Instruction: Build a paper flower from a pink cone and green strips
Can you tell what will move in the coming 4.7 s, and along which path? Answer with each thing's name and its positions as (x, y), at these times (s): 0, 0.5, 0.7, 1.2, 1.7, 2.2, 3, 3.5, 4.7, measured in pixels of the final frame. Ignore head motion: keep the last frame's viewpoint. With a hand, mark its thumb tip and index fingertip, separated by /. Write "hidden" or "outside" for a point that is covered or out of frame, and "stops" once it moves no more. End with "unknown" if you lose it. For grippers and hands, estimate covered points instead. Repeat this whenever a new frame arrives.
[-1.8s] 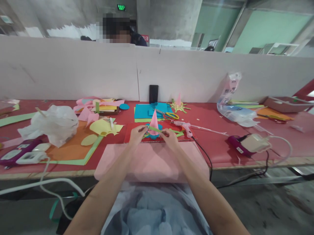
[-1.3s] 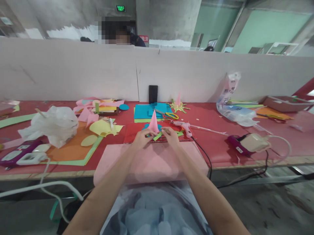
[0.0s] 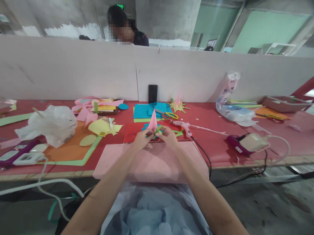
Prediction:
pink hot glue gun: (184, 127) (184, 127) (184, 127) (184, 127) (185, 126) (186, 122) (167, 129) (167, 129) (181, 124)
green paper strip: (158, 130) (154, 127) (157, 131) (155, 136) (145, 131) (145, 133) (146, 134) (146, 135) (150, 134)
left hand: (153, 135)/(153, 136) (152, 133)/(151, 134) (154, 135)/(153, 136) (154, 136)/(155, 136) (144, 131)/(144, 132) (144, 132)/(145, 133) (144, 133)/(145, 133) (144, 133)/(145, 133) (148, 134)/(149, 134)
right hand: (157, 134)/(159, 128) (154, 139)/(156, 126) (159, 131)/(159, 128) (159, 131)/(159, 132) (184, 127)/(189, 126) (184, 126)/(189, 125) (170, 135)/(172, 130) (170, 134)/(172, 130) (179, 130)/(185, 127)

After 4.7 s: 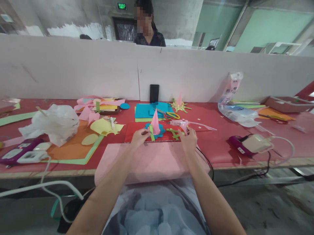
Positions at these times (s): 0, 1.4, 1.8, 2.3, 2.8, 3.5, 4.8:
pink hot glue gun: (183, 124) (181, 127) (181, 126) (180, 126) (179, 129) stops
green paper strip: (152, 134) (154, 137) (154, 138) (154, 138) (154, 138) (154, 138) (153, 141)
right hand: (180, 130)/(186, 127) (179, 131)/(184, 128) (179, 131)/(184, 129) (179, 131)/(184, 129) (178, 133)/(183, 130) (162, 140)/(161, 143) (161, 139)/(158, 135)

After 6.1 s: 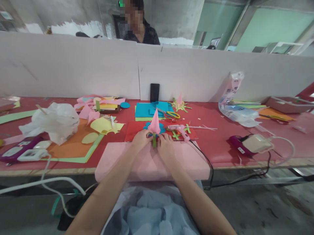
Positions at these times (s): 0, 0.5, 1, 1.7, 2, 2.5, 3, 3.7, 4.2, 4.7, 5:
pink hot glue gun: (181, 130) (181, 130) (181, 130) (181, 130) (181, 130) (181, 130) (181, 130) (181, 126) (186, 123) (190, 122) (191, 123)
green paper strip: (155, 140) (154, 143) (154, 142) (154, 142) (154, 140) (154, 142) (155, 140) (148, 138) (146, 138) (144, 137) (144, 137)
bunch of green paper strips: (176, 136) (176, 136) (176, 136) (176, 136) (176, 136) (176, 136) (176, 136) (176, 136) (176, 136) (176, 136) (180, 131)
left hand: (153, 137)/(152, 135) (149, 134)/(151, 132) (149, 134)/(152, 133) (149, 135)/(151, 134) (149, 135)/(151, 134) (149, 134)/(151, 133) (152, 120)/(150, 115) (156, 116)/(154, 113) (157, 117)/(156, 111) (183, 136)/(181, 127) (185, 142)/(182, 133)
right hand: (160, 140)/(158, 136) (157, 142)/(154, 135) (156, 142)/(154, 135) (157, 143)/(154, 134) (159, 143)/(156, 132) (156, 143)/(155, 135) (182, 130)/(179, 126) (184, 129)/(185, 133) (189, 128)/(189, 132) (192, 128)/(192, 130) (193, 127)/(192, 130)

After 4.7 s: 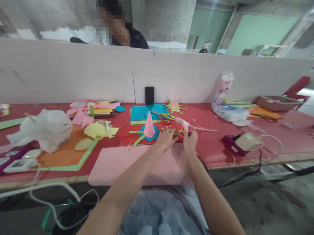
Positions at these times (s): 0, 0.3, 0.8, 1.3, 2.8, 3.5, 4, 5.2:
pink hot glue gun: (184, 124) (185, 124) (189, 122) (181, 125) (174, 130) (177, 125) (175, 126) (164, 132)
bunch of green paper strips: (176, 133) (173, 133) (167, 137) (166, 137) (162, 143) stops
left hand: (178, 137)/(176, 129) (180, 143)/(177, 135) (183, 142)/(185, 133) (175, 147)/(176, 140) (158, 146)/(157, 144) (154, 146)/(155, 145) (141, 128)/(141, 129) (142, 134)/(142, 134)
right hand: (187, 130)/(187, 132) (187, 129)/(187, 132) (190, 129)/(190, 131) (183, 129)/(184, 131) (177, 133)/(179, 135) (180, 130)/(180, 131) (174, 132)/(178, 130) (165, 139)/(169, 134)

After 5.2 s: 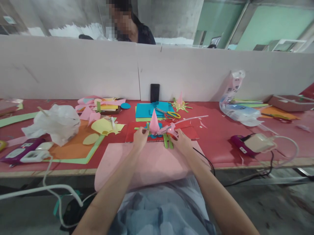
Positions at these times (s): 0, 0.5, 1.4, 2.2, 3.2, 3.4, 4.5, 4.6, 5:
pink hot glue gun: (170, 129) (170, 129) (179, 128) (181, 130) stops
green paper strip: (147, 127) (148, 126) (148, 126) (155, 130) (155, 136) stops
left hand: (148, 131)/(148, 131) (148, 131)/(148, 131) (147, 130)/(147, 131) (152, 138)/(152, 137) (152, 141)/(153, 140) (151, 141)/(153, 140) (152, 143)/(155, 141) stops
right hand: (171, 137)/(175, 132) (171, 137)/(175, 133) (177, 133)/(182, 130) (168, 135)/(167, 137) (161, 140)/(157, 136) stops

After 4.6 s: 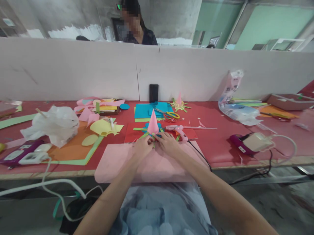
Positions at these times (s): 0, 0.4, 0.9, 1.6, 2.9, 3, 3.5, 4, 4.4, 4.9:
left hand: (151, 144)/(153, 142) (151, 144)/(154, 142) (152, 144)/(154, 143) (149, 140)/(151, 138) (151, 141)/(151, 138) (151, 141)/(150, 138) (153, 142)/(150, 137) (152, 141)/(151, 138) (153, 118)/(151, 116) (153, 114)/(152, 114)
right hand: (160, 142)/(154, 136) (159, 142)/(154, 137) (159, 142)/(154, 138) (160, 142)/(155, 135) (158, 142)/(153, 137) (158, 142)/(153, 137) (159, 142)/(154, 138) (159, 142)/(154, 137) (178, 129)/(178, 131) (178, 128)/(177, 132)

